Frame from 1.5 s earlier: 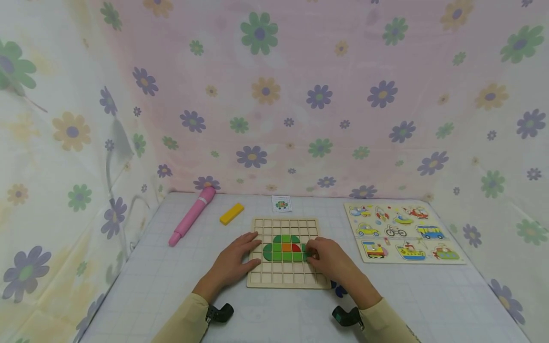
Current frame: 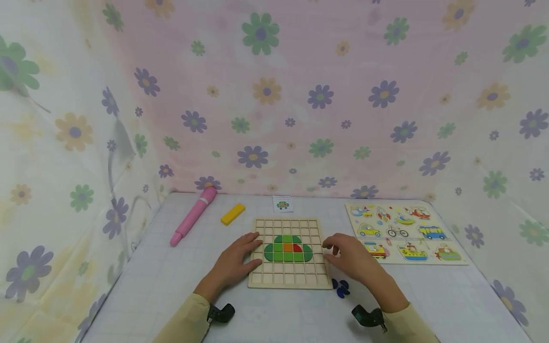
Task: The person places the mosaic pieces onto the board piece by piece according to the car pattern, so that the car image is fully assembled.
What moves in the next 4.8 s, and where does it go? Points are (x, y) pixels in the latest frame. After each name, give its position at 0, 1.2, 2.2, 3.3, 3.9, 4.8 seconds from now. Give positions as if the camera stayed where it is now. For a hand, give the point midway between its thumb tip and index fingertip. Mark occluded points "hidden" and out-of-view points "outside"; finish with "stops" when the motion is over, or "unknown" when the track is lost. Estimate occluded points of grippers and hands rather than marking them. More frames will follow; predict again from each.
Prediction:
dark blue semicircle mosaic piece: (344, 284) (344, 283) (342, 271) (309, 260) (299, 261) (299, 264)
right hand: (329, 255) (348, 284) (345, 277) (313, 265) (303, 267) (302, 269)

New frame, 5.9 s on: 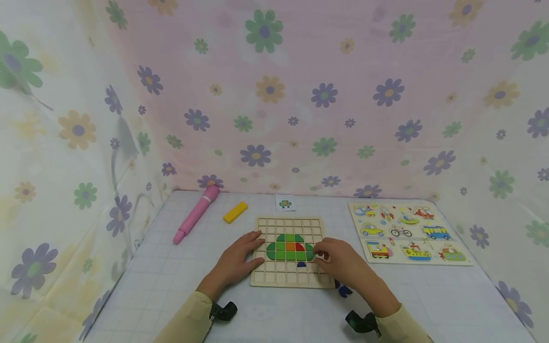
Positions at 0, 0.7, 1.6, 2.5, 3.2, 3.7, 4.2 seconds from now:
dark blue semicircle mosaic piece: (348, 291) (348, 291) (347, 287) (344, 276) (321, 262) (308, 260) (301, 266)
right hand: (319, 261) (347, 275) (351, 294) (348, 282) (325, 268) (312, 265) (306, 271)

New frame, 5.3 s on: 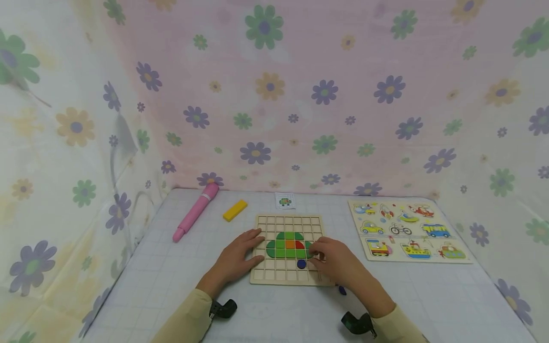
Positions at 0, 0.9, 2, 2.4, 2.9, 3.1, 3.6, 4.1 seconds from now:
dark blue semicircle mosaic piece: (337, 281) (337, 281) (337, 272) (337, 270) (336, 256) (329, 252) (309, 249) (305, 251)
right hand: (315, 261) (344, 275) (339, 277) (341, 276) (340, 261) (332, 257) (313, 255) (308, 256)

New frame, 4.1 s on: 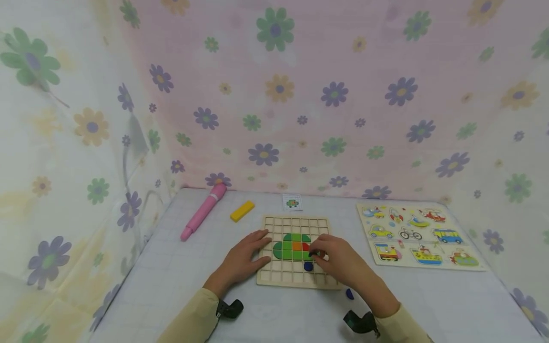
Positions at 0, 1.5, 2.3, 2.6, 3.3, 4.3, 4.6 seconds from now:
dark blue semicircle mosaic piece: (312, 253) (299, 254) (289, 262) stops
right hand: (316, 259) (301, 260) (291, 266) (289, 268) (291, 267) (322, 265) (339, 271)

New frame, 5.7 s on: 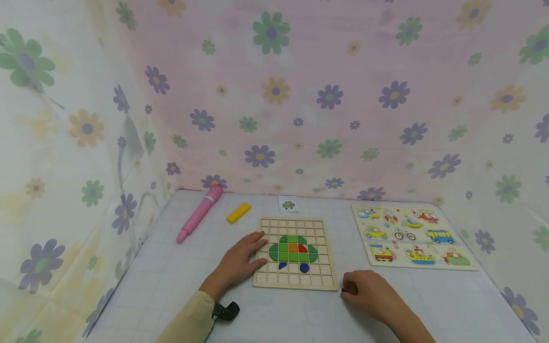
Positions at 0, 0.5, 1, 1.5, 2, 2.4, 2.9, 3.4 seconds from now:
dark blue semicircle mosaic piece: (345, 290) (346, 289) (342, 281) (326, 271) (306, 264) (293, 264) (285, 266) hidden
right hand: (348, 298) (349, 296) (346, 287) (330, 277) (309, 271) (296, 270) (287, 271) unknown

